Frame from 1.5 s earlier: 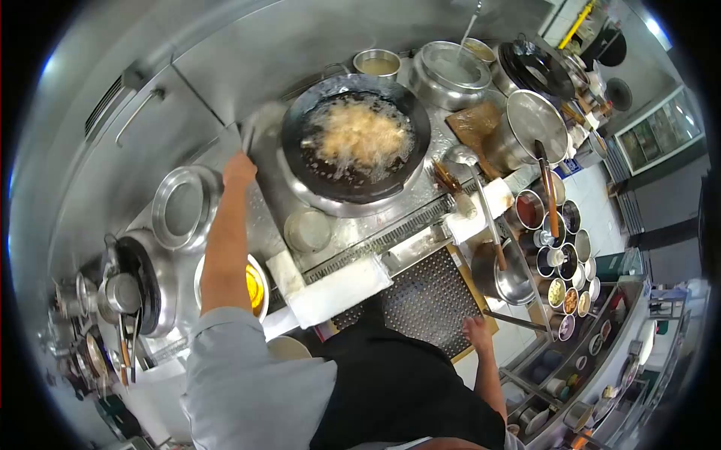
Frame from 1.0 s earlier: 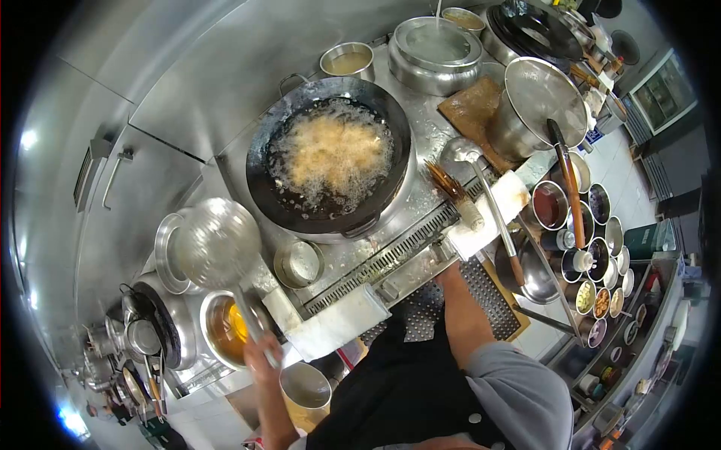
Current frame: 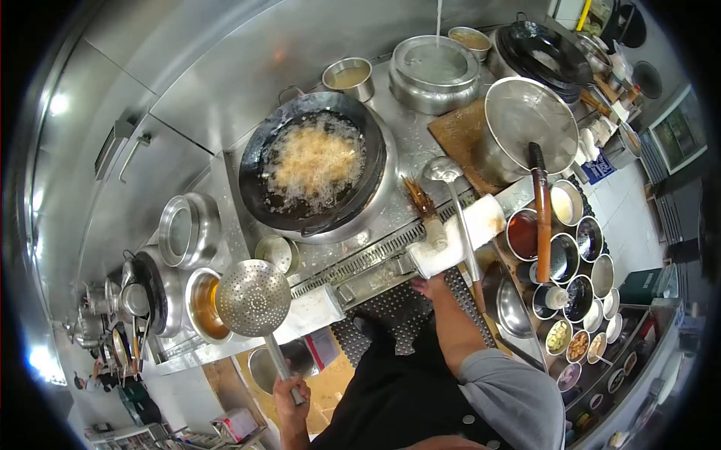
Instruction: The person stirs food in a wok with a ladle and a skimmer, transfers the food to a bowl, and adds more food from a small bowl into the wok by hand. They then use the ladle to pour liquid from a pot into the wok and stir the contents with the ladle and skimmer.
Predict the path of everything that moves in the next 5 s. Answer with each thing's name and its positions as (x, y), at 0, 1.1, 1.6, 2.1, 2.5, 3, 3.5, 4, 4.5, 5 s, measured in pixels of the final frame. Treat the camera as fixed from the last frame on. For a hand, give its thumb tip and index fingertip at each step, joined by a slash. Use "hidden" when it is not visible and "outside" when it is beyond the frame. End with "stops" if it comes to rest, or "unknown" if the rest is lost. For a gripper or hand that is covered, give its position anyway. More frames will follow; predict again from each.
perforated steel skimmer: (254, 299) (234, 162) (249, 158) (224, 197) (225, 217) (233, 192) (240, 193) (220, 197) (228, 214) (213, 213)
long steel ladle with wooden grip: (461, 218) (374, 144) (359, 192) (366, 192) (388, 206) (358, 193) (350, 200) (354, 216) (312, 209) (327, 182)
left hand: (295, 377)/(290, 361) (250, 236)/(245, 229) (283, 246)/(280, 236) (256, 287)/(253, 270) (246, 300)/(243, 278) (269, 270)/(250, 254) (287, 264)/(276, 258) (263, 269)/(250, 257) (274, 273)/(273, 272) (251, 272)/(250, 270)
right hand: (425, 271)/(421, 270) (382, 198)/(386, 174) (357, 215)/(359, 214) (371, 265)/(364, 239) (395, 287)/(398, 248) (379, 256)/(374, 224) (358, 229)/(361, 230) (359, 252)/(356, 251) (306, 267)/(302, 254) (329, 289)/(323, 249)

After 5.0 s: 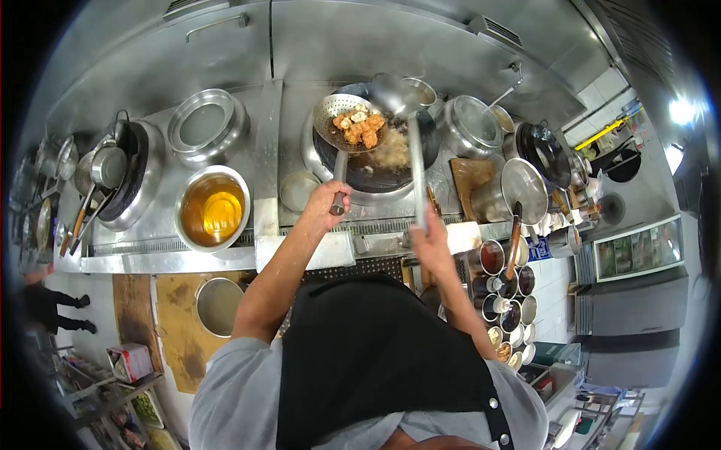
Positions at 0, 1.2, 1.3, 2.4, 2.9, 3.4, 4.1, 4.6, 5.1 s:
perforated steel skimmer: (346, 124) (358, 130) (356, 132) (370, 135) (371, 127) (342, 93) (308, 191) stops
long steel ladle with wooden grip: (416, 157) (406, 159) (426, 154) (419, 155) (444, 163) (456, 158) (258, 197) (240, 226) (365, 152)
left hand: (347, 185)/(344, 184) (351, 189)/(351, 187) (350, 191)/(350, 188) (373, 190)/(372, 188) (384, 181)/(382, 179) (376, 177)/(366, 166) (313, 264)/(312, 261) (279, 297)/(271, 295) (304, 270)/(307, 274)
right hand: (417, 221)/(429, 193) (417, 214)/(426, 190) (419, 215)/(430, 191) (427, 216)/(435, 191) (458, 220)/(463, 196) (468, 211)/(468, 190) (297, 225)/(289, 204) (266, 233)/(261, 237) (399, 184)/(382, 179)

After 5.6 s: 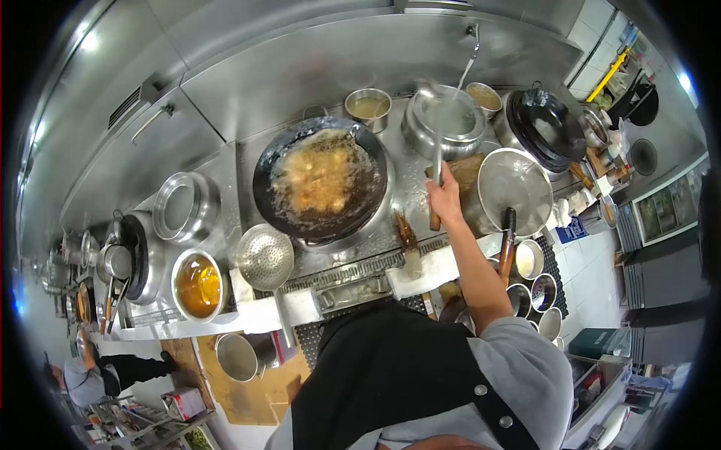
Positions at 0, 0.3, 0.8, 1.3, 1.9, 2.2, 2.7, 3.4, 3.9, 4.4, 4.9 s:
perforated steel skimmer: (266, 258) (266, 258) (266, 258) (266, 258) (266, 258) (266, 258) (265, 257) (295, 261) (203, 191) (267, 150) (237, 247)
long steel ladle with wooden grip: (437, 146) (447, 122) (449, 133) (429, 187) (431, 251) (432, 259) stops
large mesh strainer with wooden handle: (515, 192) (515, 192) (515, 192) (515, 192) (515, 192) (515, 192) (515, 192) (515, 192) (515, 192) (511, 195) (427, 113)
left hand: (305, 370)/(301, 368) (324, 382)/(317, 379) (301, 372)/(301, 371) (269, 356)/(270, 356) (278, 330)/(291, 339) (278, 327)/(299, 336) (295, 315)/(302, 317) (309, 326)/(313, 319) (227, 294)/(220, 281) (246, 234)/(235, 215) (263, 322)/(258, 314)
right hand: (427, 180)/(437, 160) (444, 128)/(446, 127) (445, 141)/(446, 146) (433, 210)/(435, 215) (428, 291)/(440, 272) (431, 317)/(445, 305) outside outside (438, 417)/(435, 417) (505, 286)/(524, 280) (449, 230)/(449, 211)

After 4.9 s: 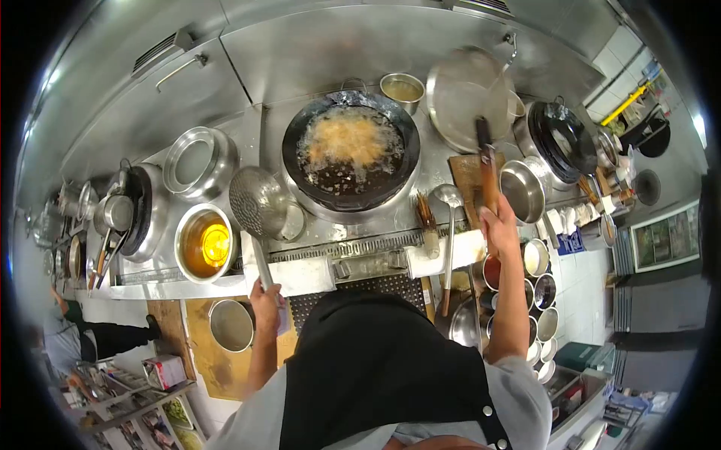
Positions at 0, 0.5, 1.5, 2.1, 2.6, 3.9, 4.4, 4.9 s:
perforated steel skimmer: (258, 204) (265, 222) (268, 220) stops
large mesh strainer with wooden handle: (471, 101) (362, 111) (343, 149) (353, 164) (348, 177) stops
small steel bowl of battered food: hidden hidden hidden hidden hidden outside (265, 436) (313, 330)
left hand: (278, 284)/(273, 275) (286, 304)/(281, 292) (267, 292)/(271, 286) (290, 306)/(287, 304) (329, 422)/(332, 423) outside (276, 441)/(279, 445) (305, 339)/(303, 347)
right hand: (483, 208)/(483, 191) (403, 183)/(404, 178) (388, 224)/(387, 198) (408, 236)/(409, 208) (386, 263)/(386, 238) outside (276, 430)/(271, 427) (323, 318)/(325, 311)

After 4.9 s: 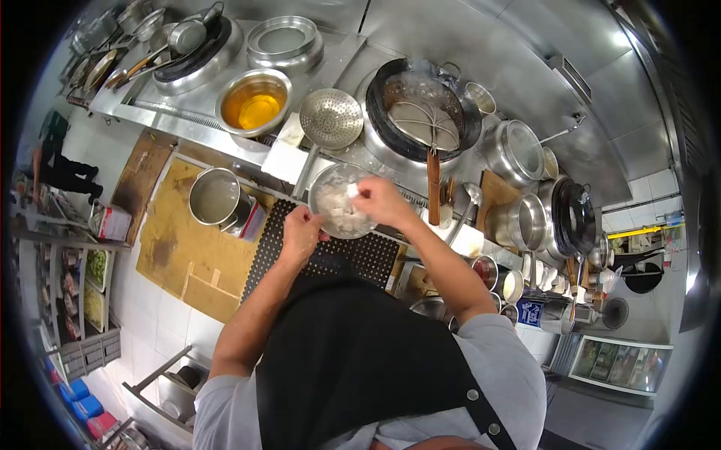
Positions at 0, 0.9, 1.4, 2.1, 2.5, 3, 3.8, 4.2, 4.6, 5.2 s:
small steel bowl of battered food: (344, 201) (359, 118) (366, 126) (376, 115) (366, 105) (370, 94) (342, 97) (347, 116) (331, 126) (356, 95)
white battered food strip: hidden hidden hidden (379, 116) (370, 82) (389, 59) hidden hidden hidden hidden
white battered food strip: hidden hidden hidden hidden hidden hidden hidden (409, 74) (432, 88) hidden
left hand: (323, 212)/(316, 218) (342, 130)/(339, 134) (339, 138)/(334, 139) (354, 126)/(351, 130) (346, 118)/(340, 122) (350, 106)/(351, 106) (325, 114)/(321, 115) (329, 128)/(323, 131) (315, 140)/(310, 144) (336, 111)/(331, 114)
right hand: (357, 198)/(362, 194) (443, 69)/(444, 70) (377, 121)/(378, 119) (388, 118)/(393, 118) (381, 84)/(382, 86) (403, 53)/(403, 54) (375, 79)/(376, 79) (410, 75)/(408, 72) (435, 80)/(433, 79) (357, 112)/(360, 109)

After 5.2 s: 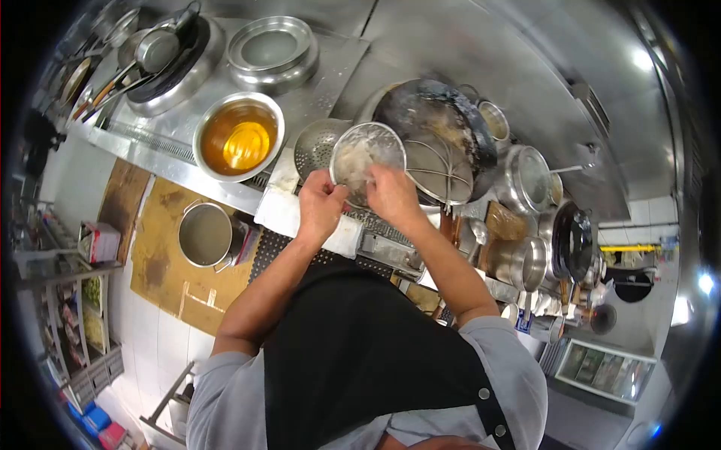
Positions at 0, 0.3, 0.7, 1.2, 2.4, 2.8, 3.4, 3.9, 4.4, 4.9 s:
small steel bowl of battered food: (368, 163) (378, 180) (368, 152) (382, 143) (375, 177) (357, 160) (351, 168) (377, 185) (363, 159) (381, 156)
white battered food strip: hidden (386, 197) (425, 131) hidden hidden hidden hidden hidden hidden hidden
white battered food strip: hidden hidden hidden hidden (380, 172) (424, 109) hidden hidden hidden hidden
left hand: (344, 185)/(337, 190) (356, 194)/(347, 201) (350, 173)/(346, 177) (360, 156)/(354, 162) (353, 190)/(347, 194) (339, 177)/(335, 182) (332, 187)/(326, 193) (354, 201)/(348, 204) (343, 177)/(340, 181) (360, 175)/(354, 179)
right hand: (369, 182)/(372, 175) (396, 193)/(391, 188) (424, 132)/(420, 126) (410, 151)/(406, 148) (393, 169)/(389, 163) (436, 103)/(440, 106) (438, 90)/(435, 91) (375, 203)/(369, 196) (483, 131)/(481, 119) (417, 135)/(417, 129)

